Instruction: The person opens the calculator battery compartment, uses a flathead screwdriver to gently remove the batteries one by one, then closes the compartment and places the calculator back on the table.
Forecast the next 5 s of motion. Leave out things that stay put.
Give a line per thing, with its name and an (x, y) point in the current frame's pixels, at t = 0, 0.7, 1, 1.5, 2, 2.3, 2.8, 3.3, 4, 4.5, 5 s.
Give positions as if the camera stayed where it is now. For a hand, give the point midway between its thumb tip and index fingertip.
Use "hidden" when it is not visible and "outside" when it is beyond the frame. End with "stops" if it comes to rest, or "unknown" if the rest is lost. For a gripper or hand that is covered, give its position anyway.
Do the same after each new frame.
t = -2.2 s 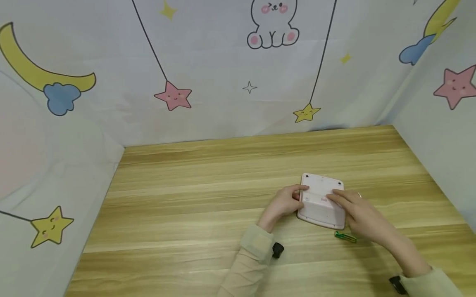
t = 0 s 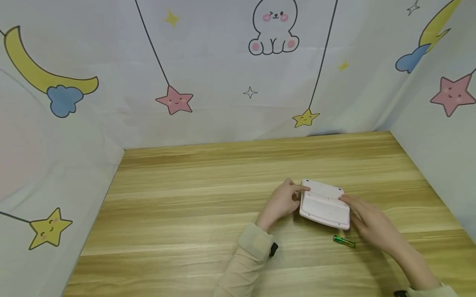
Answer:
pink calculator: (325, 205) (327, 204) (330, 203) (332, 199) (332, 195) (329, 198) (329, 200) (328, 200) (327, 196) (325, 195) hidden
left hand: (298, 193) (300, 191) (302, 189) (304, 188) (304, 185) (303, 184) (302, 183) (303, 182) (302, 184) (300, 184) unknown
right hand: (338, 205) (341, 202) (344, 201) (345, 199) (344, 193) (343, 194) (344, 197) (345, 194) (341, 193) (338, 192) unknown

